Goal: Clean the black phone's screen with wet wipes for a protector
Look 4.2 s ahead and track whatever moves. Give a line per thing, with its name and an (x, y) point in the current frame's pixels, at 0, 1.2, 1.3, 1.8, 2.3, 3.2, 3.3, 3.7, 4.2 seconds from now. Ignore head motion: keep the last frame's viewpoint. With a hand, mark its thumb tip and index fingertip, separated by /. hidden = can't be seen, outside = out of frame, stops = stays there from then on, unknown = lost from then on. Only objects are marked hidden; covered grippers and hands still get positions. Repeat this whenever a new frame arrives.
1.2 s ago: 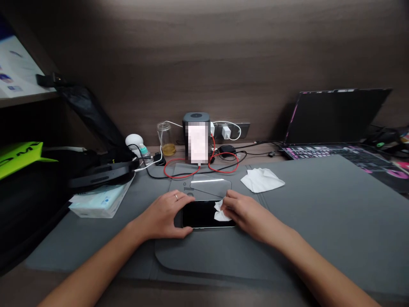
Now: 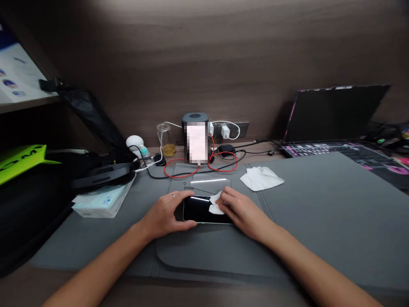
crumpled white wet wipe: (216, 204) (223, 204) (216, 205) (226, 210) (253, 215) stops
left hand: (193, 219)/(194, 194) (198, 227)/(201, 198) (198, 228)/(201, 198) (197, 227)/(201, 198) (187, 225)/(196, 200) (190, 229)/(198, 203) (190, 229)/(200, 204) (194, 216)/(192, 182) (191, 216)/(192, 180)
right hand: (220, 202)/(220, 209) (228, 203)/(226, 209) (222, 205)/(217, 210) (227, 209)/(229, 217) (231, 190)/(234, 187) (227, 197)/(220, 178) (228, 198)/(220, 179) (228, 196)/(218, 181) (225, 200)/(218, 178)

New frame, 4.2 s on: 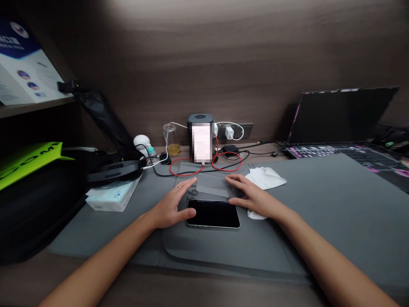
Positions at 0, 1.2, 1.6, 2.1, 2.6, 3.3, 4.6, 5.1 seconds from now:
clear screen protector: (213, 187) (213, 212) (213, 215) (212, 213) (213, 214) (212, 215) hidden hidden
left hand: (196, 213)/(197, 180) (194, 205)/(194, 198) (198, 228)/(203, 202) stops
right hand: (228, 199)/(222, 178) (225, 200)/(230, 205) (224, 202)/(228, 206) (222, 201)/(228, 205) (221, 210)/(227, 206) (222, 209)/(227, 206) (203, 161)/(208, 144) (206, 158)/(208, 149)

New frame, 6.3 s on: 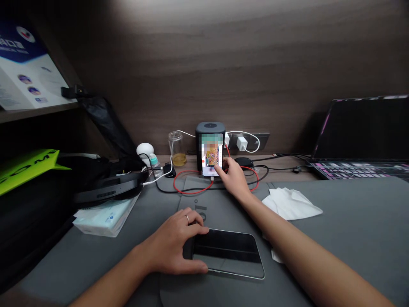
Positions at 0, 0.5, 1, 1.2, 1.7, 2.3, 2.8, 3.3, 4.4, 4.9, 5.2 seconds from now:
crumpled white wet wipe: (275, 254) (275, 254) (275, 254) (275, 254) (275, 254) (278, 253) (281, 266) (258, 278) (211, 252) (239, 255) (200, 243)
black phone: (227, 253) (227, 253) (227, 253) (227, 253) (227, 249) (225, 251) (225, 250) (225, 250) (218, 250) (224, 250) (222, 249)
left hand: (207, 272)/(211, 235) (208, 272)/(212, 235) (208, 272)/(212, 234) (208, 272)/(212, 234) (209, 270)/(210, 235) (208, 268)/(211, 236) (206, 267)/(210, 236) (206, 266)/(210, 235) (207, 268)/(208, 236) (206, 267)/(207, 237) (206, 267)/(204, 240)
right hand: (215, 165)/(219, 164) (217, 164)/(219, 163) (215, 166)/(218, 163) (221, 160)/(225, 153) (279, 248)/(271, 231) (284, 241)/(280, 245) (286, 253)/(268, 240) (257, 268)/(242, 245) (217, 244)/(219, 255) (244, 247)/(248, 260) (205, 243)/(206, 246)

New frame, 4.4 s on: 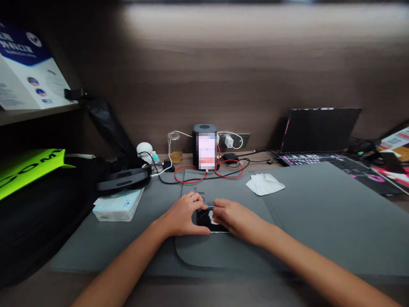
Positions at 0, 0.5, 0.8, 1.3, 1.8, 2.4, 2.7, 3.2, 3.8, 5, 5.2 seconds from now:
crumpled white wet wipe: (213, 217) (232, 216) (203, 215) (229, 215) (222, 214) (221, 213) (247, 216) stops
right hand: (215, 216)/(217, 224) (234, 215)/(237, 224) (206, 217)/(206, 220) (230, 214)/(234, 223) (223, 214)/(227, 221) (223, 212)/(227, 221) (242, 208)/(243, 207) (212, 168)/(214, 158) (210, 165)/(213, 164) (210, 159)/(213, 162) (212, 157)/(212, 159)

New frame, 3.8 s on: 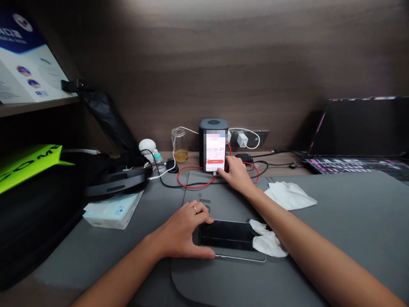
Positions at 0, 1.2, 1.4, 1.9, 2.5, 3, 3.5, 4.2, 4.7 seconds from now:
right hand: (219, 168)/(223, 167) (219, 161)/(223, 164) (222, 159)/(221, 161) (220, 158)/(220, 161) (223, 158)/(220, 160) (223, 157)/(220, 159) (223, 157)/(220, 160) (226, 154)/(220, 158) (227, 156)/(223, 158)

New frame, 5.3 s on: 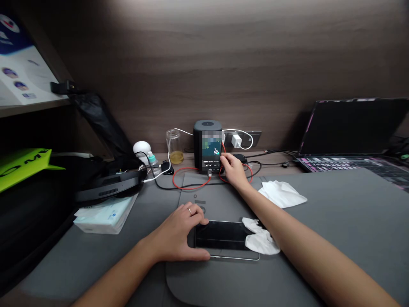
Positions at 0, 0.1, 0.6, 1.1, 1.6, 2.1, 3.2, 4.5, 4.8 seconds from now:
right hand: (221, 156)/(216, 157) (220, 156)/(216, 157) (217, 158)/(216, 158) (211, 171)/(214, 159) (212, 171)/(214, 158) (213, 163)/(215, 157) (212, 161)/(214, 154) (232, 162)/(229, 162) (252, 226)/(245, 221)

